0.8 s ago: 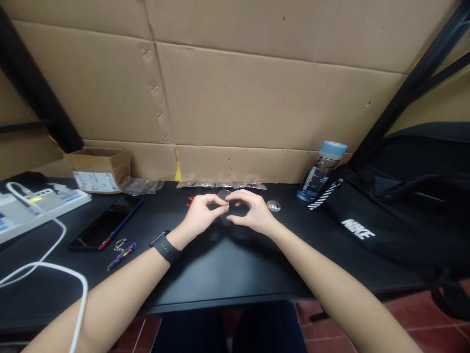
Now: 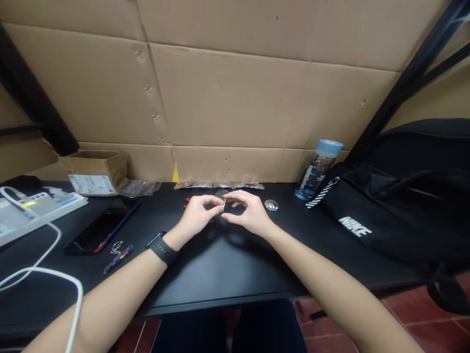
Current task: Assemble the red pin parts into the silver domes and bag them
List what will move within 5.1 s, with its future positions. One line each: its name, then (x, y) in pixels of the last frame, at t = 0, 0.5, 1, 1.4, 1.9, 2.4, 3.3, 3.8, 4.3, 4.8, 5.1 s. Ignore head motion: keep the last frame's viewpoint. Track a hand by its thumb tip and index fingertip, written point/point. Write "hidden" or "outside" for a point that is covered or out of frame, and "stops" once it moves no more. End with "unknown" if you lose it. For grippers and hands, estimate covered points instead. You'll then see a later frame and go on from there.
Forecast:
silver dome: (223, 206) (227, 204) (229, 206) (225, 202) (224, 202) (226, 204) (241, 196) (240, 197) (226, 201) stops
red pin part: (222, 204) (225, 204) (227, 207) (223, 206) (224, 206) (229, 215) (239, 231) (226, 231) (222, 200) stops
left hand: (225, 207)/(225, 206) (225, 206)/(227, 204) (225, 206)/(226, 205) (222, 205)/(224, 204) (222, 206)/(225, 207) (225, 206)/(226, 203) (220, 226)/(239, 231) (226, 230)/(226, 230) (222, 201)/(223, 200) (223, 202)/(226, 202) (225, 203)/(228, 201)
right hand: (225, 217)/(223, 199) (227, 204)/(231, 203) (230, 203)/(223, 201) (227, 212)/(225, 197) (224, 213)/(224, 198) (225, 212)/(225, 200) (242, 205)/(239, 191) (242, 205)/(238, 191) (230, 213)/(228, 192) stops

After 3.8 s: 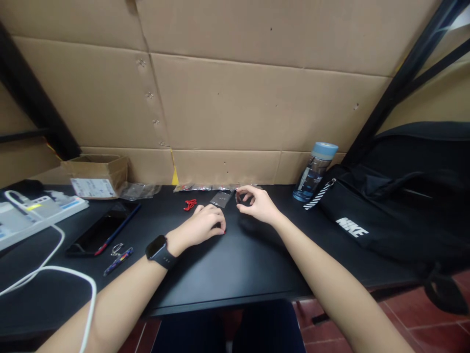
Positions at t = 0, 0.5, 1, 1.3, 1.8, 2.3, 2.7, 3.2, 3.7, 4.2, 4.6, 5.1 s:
silver dome: (237, 198) (224, 202) (223, 204) (223, 203) (223, 203) (222, 205) (221, 205) (221, 205) (222, 202) (223, 208) (228, 215) (236, 217)
red pin part: (224, 232) (220, 201) (221, 202) (221, 203) (221, 205) (221, 205) (218, 206) (219, 206) (222, 203) (227, 207) (230, 211) (239, 214)
left hand: (224, 231)/(224, 231) (220, 202)/(221, 202) (221, 203)/(224, 203) (223, 204)/(225, 203) (221, 206)/(223, 204) (220, 206)/(215, 200) (218, 206)/(216, 204) (217, 206)/(218, 203) (224, 212)/(224, 195) (226, 217)/(224, 200) (223, 221)/(225, 210) (219, 220)/(221, 217)
right hand: (239, 206)/(236, 193) (228, 214)/(226, 193) (225, 216)/(223, 196) (224, 215)/(223, 196) (224, 214)/(222, 196) (223, 218)/(222, 198) (221, 217)/(222, 198) (221, 216)/(222, 197) (226, 206)/(226, 202) (233, 206)/(232, 208) (235, 211)/(234, 212) (240, 210)/(240, 213)

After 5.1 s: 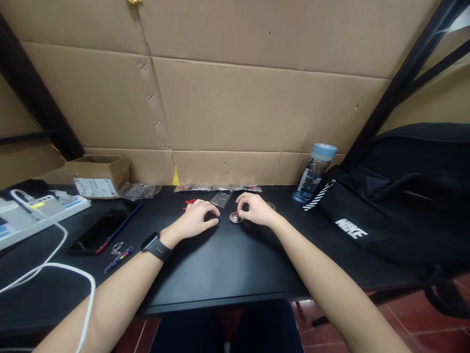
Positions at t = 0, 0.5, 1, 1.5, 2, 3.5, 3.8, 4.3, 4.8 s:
silver dome: (272, 206) (267, 206) (268, 208) (265, 199) (228, 199) (217, 208) stops
red pin part: hidden (188, 206) (191, 206) (191, 207) (217, 201) (218, 207) stops
left hand: (219, 221)/(220, 217) (183, 209)/(188, 202) (189, 207)/(188, 209) (190, 201)/(189, 205) (218, 204)/(219, 201) (225, 213)/(224, 210) (222, 209)/(221, 210) stops
right hand: (239, 211)/(240, 214) (268, 214)/(261, 202) (268, 213)/(263, 203) (264, 207)/(259, 196) (233, 209)/(231, 191) (222, 221)/(221, 201) stops

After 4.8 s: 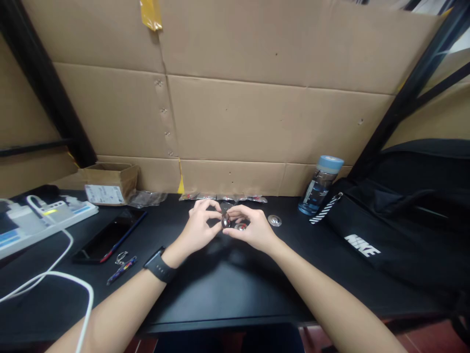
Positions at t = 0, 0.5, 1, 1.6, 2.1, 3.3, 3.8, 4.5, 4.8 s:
silver dome: (225, 221) (227, 221) (227, 220) (227, 217) (229, 218) (228, 216) (226, 217) (225, 231) (223, 234)
red pin part: (222, 219) (223, 219) (225, 218) (225, 215) (227, 217) (223, 219) (232, 217) (228, 226) (225, 227)
left hand: (224, 221)/(226, 223) (225, 222)/(227, 226) (226, 219)/(227, 222) (226, 217)/(226, 219) (226, 216)/(226, 219) (231, 226)/(230, 208) (229, 225)/(227, 211) (227, 227)/(226, 230) (225, 228)/(223, 230)
right hand: (225, 234)/(225, 214) (228, 218)/(225, 215) (225, 234)/(229, 210) (225, 230)/(228, 209) (228, 219)/(232, 210) (233, 218)/(232, 219) (239, 217)/(237, 216) (233, 223)/(233, 224) (243, 227)/(241, 222)

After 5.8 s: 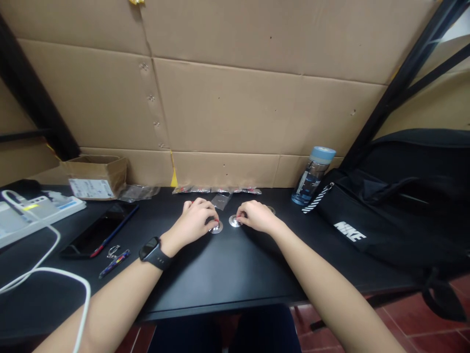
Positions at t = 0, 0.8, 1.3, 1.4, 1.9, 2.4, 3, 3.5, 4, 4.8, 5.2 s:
silver dome: (235, 221) (231, 217) (228, 207) (226, 206) (223, 223) (220, 223) (220, 219) (221, 217) (227, 213) (244, 205) (244, 214)
red pin part: (238, 218) (234, 215) (231, 206) (230, 207) (225, 222) (223, 225) (222, 222) (223, 220) (233, 211) (249, 203) (248, 211)
silver dome: (216, 227) (217, 223) (220, 208) (221, 208) (222, 223) (219, 223) (219, 219) (221, 217) (225, 214) (242, 205) (243, 214)
red pin part: (217, 222) (216, 218) (216, 207) (218, 209) (219, 221) (217, 222) (217, 222) (218, 220) (222, 216) hidden hidden
small clear plastic bag: (220, 201) (220, 201) (220, 201) (220, 201) (220, 201) (220, 201) (220, 201) (220, 201) (220, 201) (230, 209) (230, 210)
left hand: (219, 222)/(218, 223) (217, 216)/(216, 219) (216, 207)/(216, 210) (217, 208)/(217, 210) (219, 219)/(219, 220) (217, 219)/(217, 221) (219, 223)/(218, 222) (220, 224)/(219, 222) (221, 222)/(222, 213) (232, 228)/(236, 217) (234, 232)/(240, 223)
right hand: (239, 219)/(239, 220) (235, 215)/(234, 216) (232, 206)/(232, 208) (230, 207)/(231, 208) (226, 224)/(225, 220) (221, 234)/(218, 217) (222, 223)/(220, 212) (223, 223)/(219, 211) (228, 220)/(226, 204) (243, 212)/(243, 204) (244, 221)/(246, 214)

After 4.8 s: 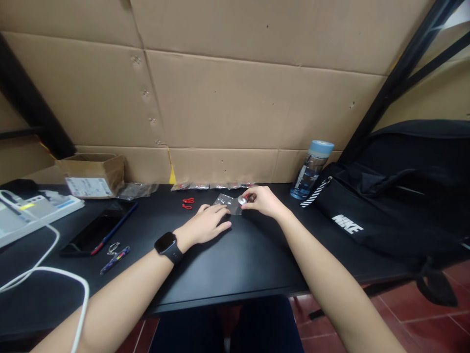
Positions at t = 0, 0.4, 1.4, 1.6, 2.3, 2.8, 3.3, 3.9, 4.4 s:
silver dome: (242, 200) (243, 209) (230, 209) (229, 206) (229, 206) (228, 206) (226, 207) (226, 210) (219, 205)
red pin part: (248, 198) (247, 206) (235, 208) hidden hidden hidden hidden hidden hidden
silver dome: (241, 200) (241, 209) (230, 209) (228, 206) (228, 206) (227, 205) (225, 207) (225, 210) (218, 205)
small clear plastic bag: (228, 204) (229, 206) (227, 205) (226, 206) (230, 211) (227, 206) (226, 207) (225, 210) (216, 203)
left hand: (231, 223)/(235, 213) (233, 227)/(239, 218) (232, 230)/(239, 221) (233, 232)/(241, 223) (220, 219)/(231, 209) (219, 209)/(220, 201) (216, 207)/(217, 197) (223, 209)/(224, 212) (213, 208)/(215, 208)
right hand: (242, 208)/(242, 199) (243, 216)/(245, 209) (236, 211)/(238, 205) (233, 207)/(236, 202) (239, 212)/(236, 207) (237, 208)/(238, 209) (235, 205)/(237, 209) (230, 217)/(222, 209) (230, 206)/(223, 205)

